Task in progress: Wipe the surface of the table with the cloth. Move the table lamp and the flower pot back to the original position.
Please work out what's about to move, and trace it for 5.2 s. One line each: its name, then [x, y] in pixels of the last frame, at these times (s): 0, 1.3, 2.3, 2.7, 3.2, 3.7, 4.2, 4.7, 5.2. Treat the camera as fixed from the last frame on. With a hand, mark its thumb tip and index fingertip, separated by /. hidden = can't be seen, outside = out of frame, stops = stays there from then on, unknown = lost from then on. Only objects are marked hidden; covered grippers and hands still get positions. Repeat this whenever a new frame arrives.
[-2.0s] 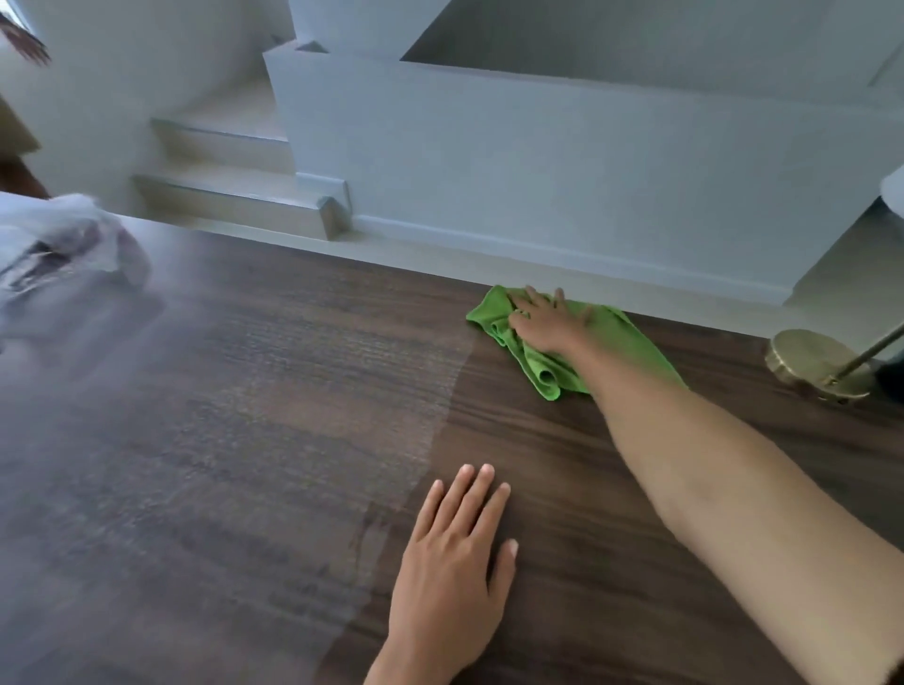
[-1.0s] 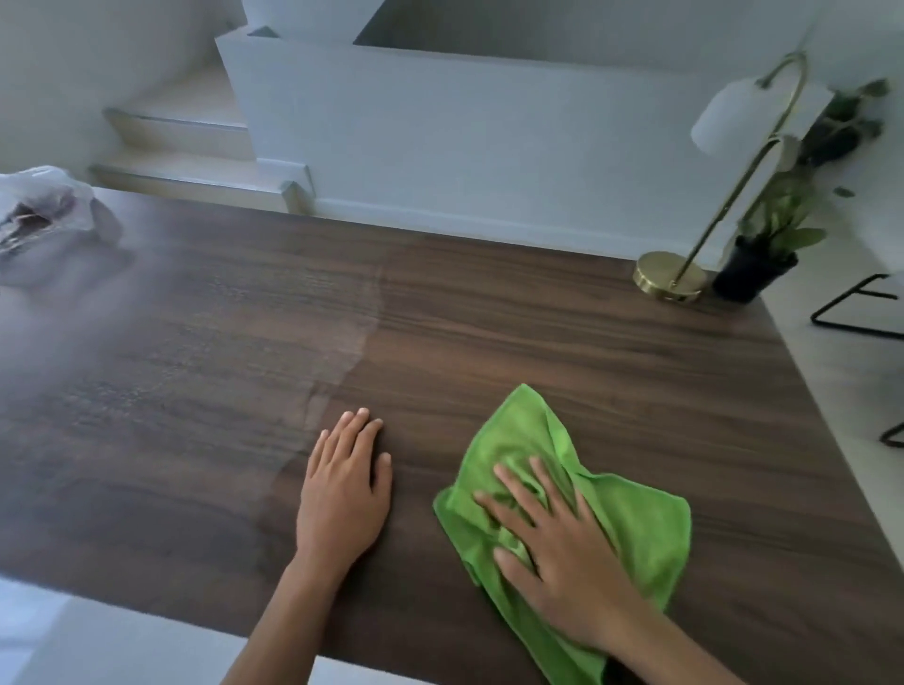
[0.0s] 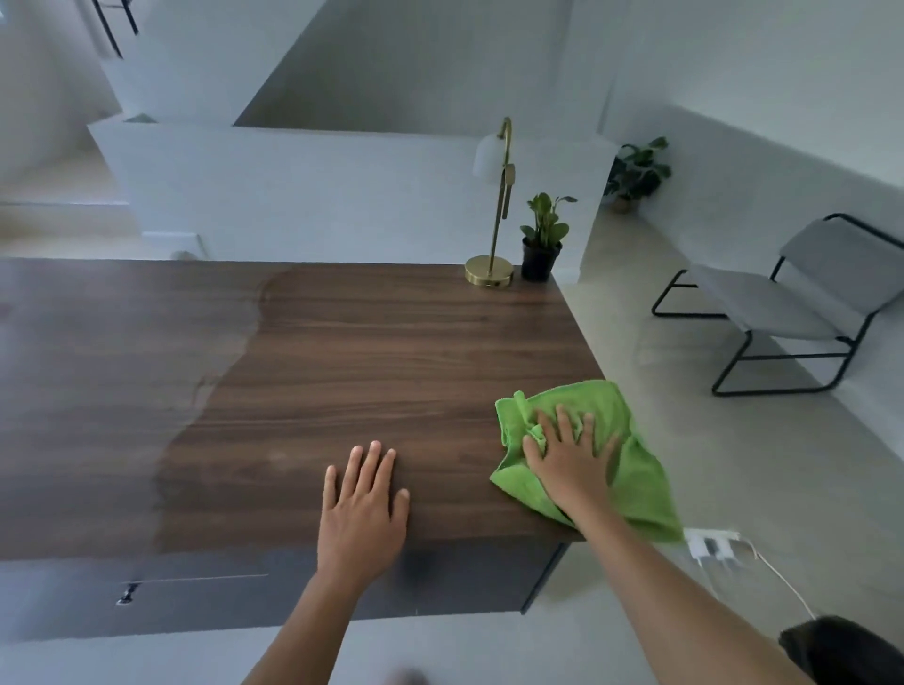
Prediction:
green cloth: [586, 455] [575, 448] [540, 385] stops
brass table lamp with white shade: [500, 209] [500, 209] [500, 209] [500, 209] [507, 197] [480, 184] [375, 193] [332, 196] [326, 191]
left hand: [400, 489]/[388, 454] [472, 420]/[462, 392] [476, 300]/[460, 278] [486, 283]/[456, 261] [504, 273]/[461, 257] [478, 267]/[438, 255] [389, 277]/[348, 262] [357, 279]/[317, 263] [368, 280]/[359, 281]
right hand: [529, 437]/[542, 411] [525, 405]/[540, 378] [498, 260]/[504, 254] [490, 237]/[497, 238] [487, 233]/[491, 229] [461, 225]/[466, 219] [364, 231]/[370, 228] [332, 239]/[333, 234] [396, 254]/[397, 262]

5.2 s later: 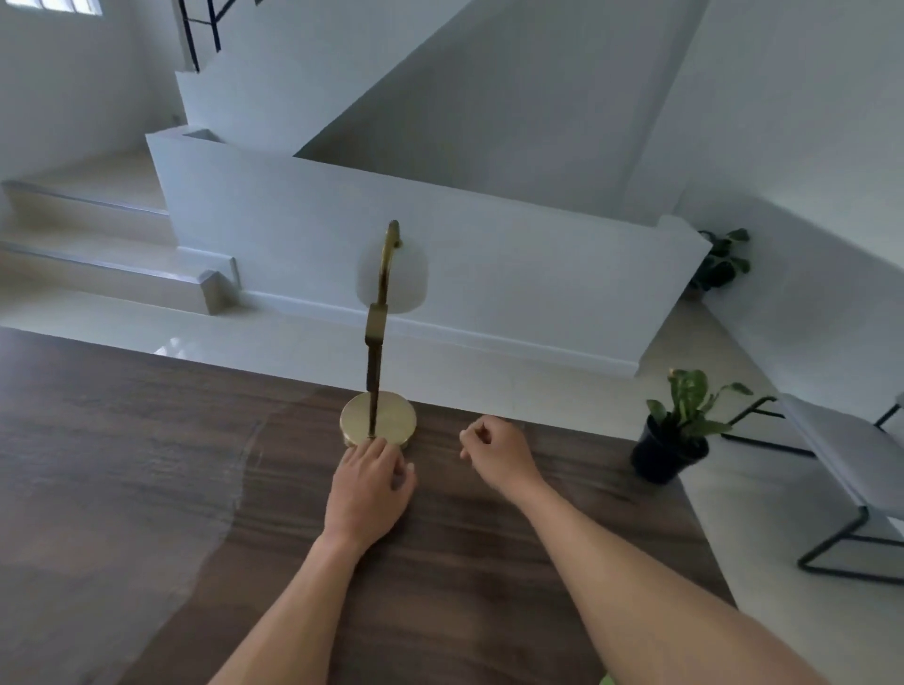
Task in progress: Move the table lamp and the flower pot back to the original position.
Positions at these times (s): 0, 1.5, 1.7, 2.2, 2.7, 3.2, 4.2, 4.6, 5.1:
green cloth: [606, 679] [606, 679] [606, 679] [606, 679] [606, 679] [606, 679] outside [634, 577] [620, 500]
small plant in black pot: [678, 431] [659, 423] [613, 415] [470, 407] [450, 398] stops
left hand: [413, 467]/[399, 473] [659, 455]/[626, 418] [614, 449]/[582, 412] [468, 443]/[447, 406] [448, 433]/[423, 407] [523, 509]/[523, 510] [573, 592]/[553, 557] [571, 547]/[547, 495] [566, 545]/[544, 496]
right hand: [463, 434]/[462, 447] [673, 457]/[671, 432] [625, 449]/[628, 422] [476, 447]/[479, 426] [462, 439]/[468, 424] [562, 497]/[573, 535] [659, 646]/[675, 589] [633, 521]/[648, 489] [614, 451]/[625, 433]

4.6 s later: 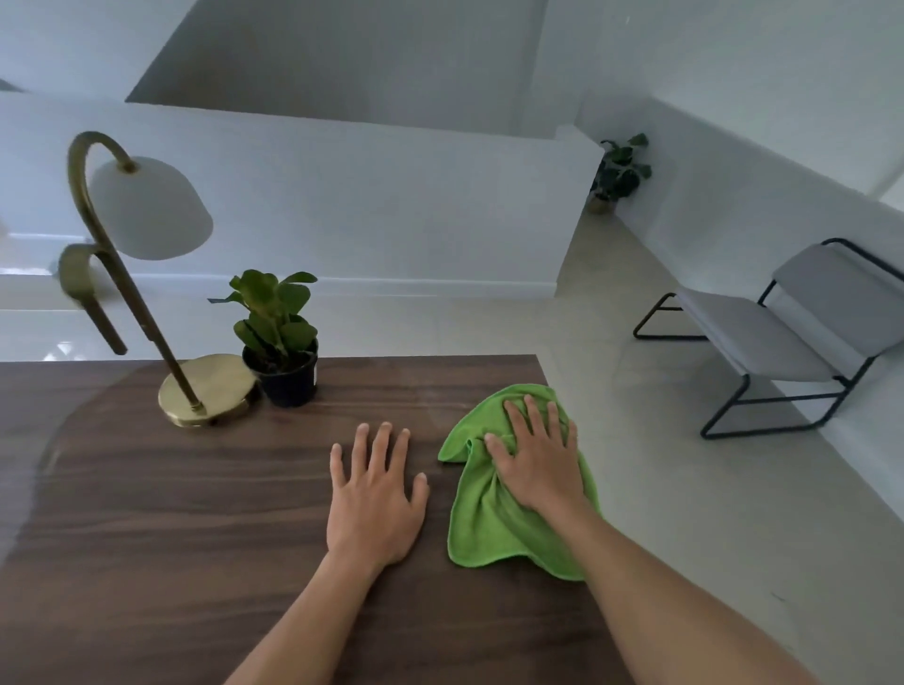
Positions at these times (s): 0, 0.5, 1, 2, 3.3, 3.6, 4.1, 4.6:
green cloth: [516, 483] [511, 419] [503, 481] [403, 418] [537, 536] [561, 558] [541, 641] outside
left hand: [421, 472]/[402, 425] [419, 471]/[400, 428] [391, 489]/[369, 441] [349, 484]/[330, 434] [352, 491]/[344, 449] [359, 523]/[347, 467] [351, 600]/[331, 531] outside
right hand: [491, 432]/[512, 399] [481, 368]/[497, 349] [479, 469]/[463, 429] [348, 386]/[347, 357] [455, 528]/[477, 477] [489, 546]/[508, 490] outside/[494, 615] outside

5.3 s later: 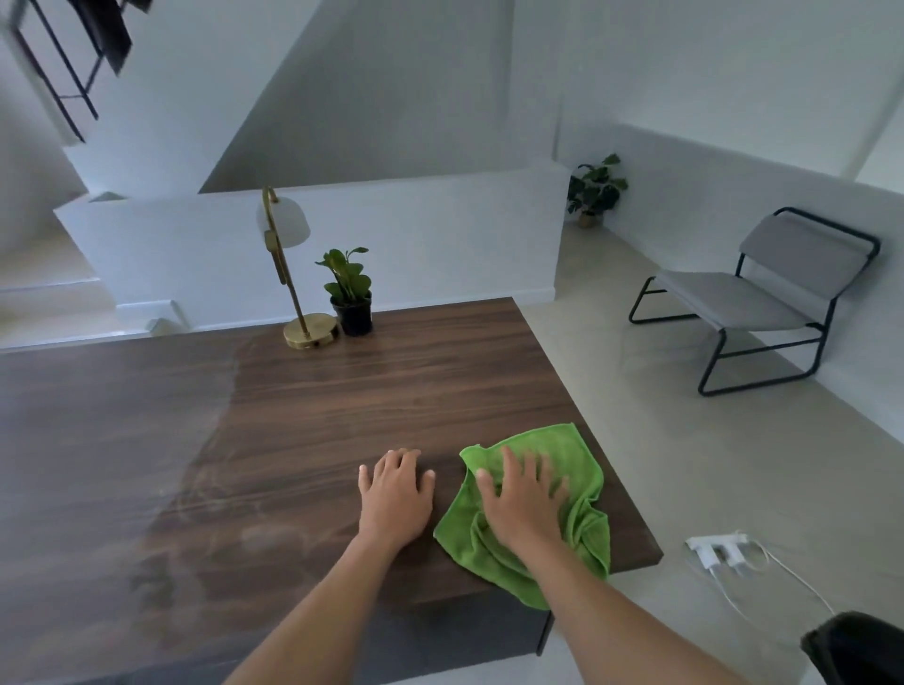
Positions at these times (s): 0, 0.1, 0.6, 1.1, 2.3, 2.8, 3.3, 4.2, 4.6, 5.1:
small plant in black pot: [350, 295] [350, 295] [350, 295] [350, 295] [375, 297] [430, 324] [451, 355] [450, 371] [459, 355] [459, 355]
left hand: [427, 470]/[417, 450] [428, 453]/[419, 436] [395, 369]/[394, 366] [357, 334]/[344, 324] [377, 316]/[356, 297] [430, 347]/[415, 325] [452, 380]/[438, 357] [452, 404]/[427, 378] [425, 411]/[421, 418] [350, 397]/[334, 384]
right hand: [483, 468]/[504, 447] [479, 448]/[488, 446] [428, 375]/[435, 389] [383, 336]/[387, 339] [383, 316]/[388, 303] [438, 347]/[444, 335] [460, 380]/[464, 369] [462, 402]/[472, 381] [458, 429]/[463, 438] [368, 391]/[374, 380]

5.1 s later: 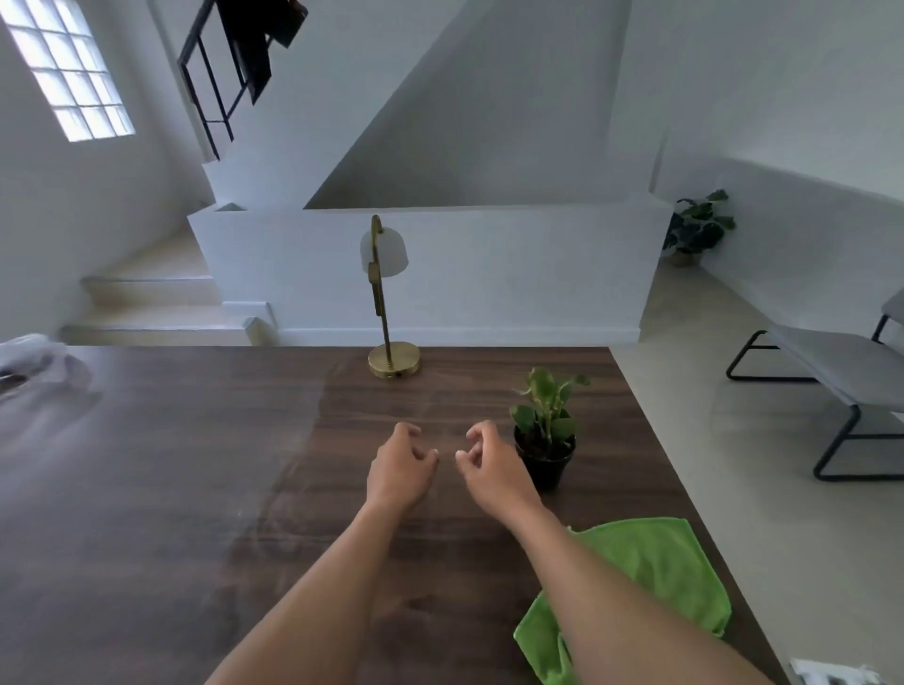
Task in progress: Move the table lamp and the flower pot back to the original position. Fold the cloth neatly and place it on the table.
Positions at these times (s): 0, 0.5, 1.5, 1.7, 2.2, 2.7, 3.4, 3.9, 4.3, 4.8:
brass table lamp with white shade: [381, 297] [381, 297] [390, 285] [395, 285] [405, 307] [438, 356] [475, 382] stops
left hand: [435, 451]/[420, 432] [393, 399]/[360, 385] [409, 360]/[366, 355] [416, 366]/[374, 360] [432, 396]/[382, 386] [459, 461]/[399, 438] [495, 486]/[436, 462] [500, 475]/[442, 453] [492, 495]/[476, 491] [552, 520]/[557, 508]
right hand: [457, 450]/[464, 438] [402, 358]/[409, 352] [378, 329]/[386, 326] [384, 332]/[392, 326] [395, 362]/[401, 353] [423, 417]/[428, 408] [461, 445]/[467, 438] [473, 432]/[484, 423] [540, 484]/[533, 501] [648, 521]/[636, 526]

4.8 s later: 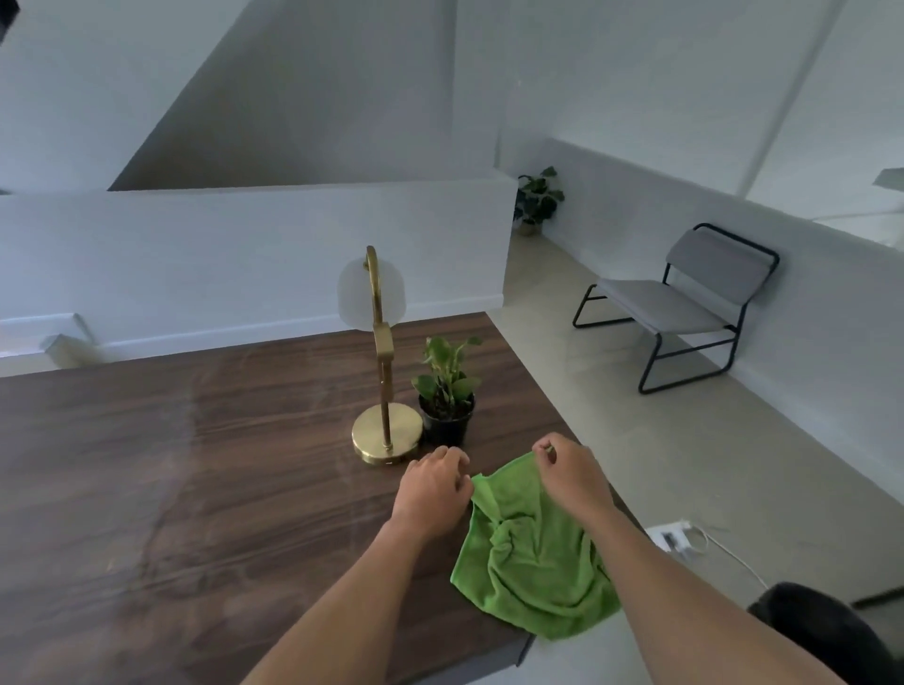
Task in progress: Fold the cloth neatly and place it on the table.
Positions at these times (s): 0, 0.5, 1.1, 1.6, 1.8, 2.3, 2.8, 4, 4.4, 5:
green cloth: [537, 548] [537, 544] [529, 527] [558, 464] [568, 459] [592, 415] [652, 440] [610, 444] [645, 414] [632, 423]
left hand: [465, 471]/[467, 460] [471, 493]/[479, 464] [473, 475]/[467, 476] [476, 427]/[482, 424] [471, 402]/[474, 412] [537, 321]/[539, 340] [609, 311]/[608, 326] [592, 333]/[590, 339] [607, 354]/[605, 348] [611, 377]/[600, 370]
right hand: [542, 450]/[533, 457] [571, 451]/[574, 440] [580, 409]/[581, 415] [615, 347]/[619, 348] [626, 328]/[629, 329] [626, 300]/[633, 304] [611, 311]/[609, 317] [601, 337]/[603, 336] [626, 293]/[630, 298] [640, 307]/[640, 315]

